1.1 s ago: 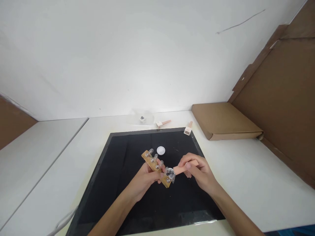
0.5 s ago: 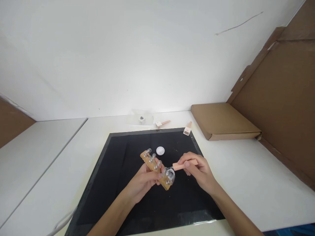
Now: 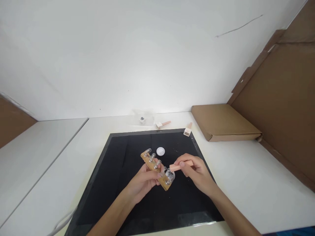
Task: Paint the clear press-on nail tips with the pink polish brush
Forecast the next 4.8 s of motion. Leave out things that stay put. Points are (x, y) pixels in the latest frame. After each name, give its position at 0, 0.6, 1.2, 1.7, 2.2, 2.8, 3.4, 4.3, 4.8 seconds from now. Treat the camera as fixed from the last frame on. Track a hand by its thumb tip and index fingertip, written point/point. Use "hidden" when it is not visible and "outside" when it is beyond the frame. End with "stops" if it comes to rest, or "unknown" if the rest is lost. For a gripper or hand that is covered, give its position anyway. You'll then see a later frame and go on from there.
pink polish brush: (180, 166) (178, 169) (178, 166) (178, 164) (178, 161) (179, 166) (183, 160) (181, 170) (181, 168)
left hand: (163, 176)/(158, 167) (160, 174)/(159, 165) (160, 174)/(158, 166) (159, 175)/(158, 167) (158, 176)/(156, 168) (161, 179)/(158, 170) (162, 177)/(156, 169) (166, 172)/(161, 171) (165, 173)/(162, 174)
right hand: (179, 161)/(175, 168) (179, 167)/(172, 170) (177, 163)/(172, 167) (177, 160)/(173, 165) (179, 157)/(174, 161) (180, 161)/(175, 166) (185, 155)/(180, 160) (174, 171)/(176, 177) (173, 168)/(173, 174)

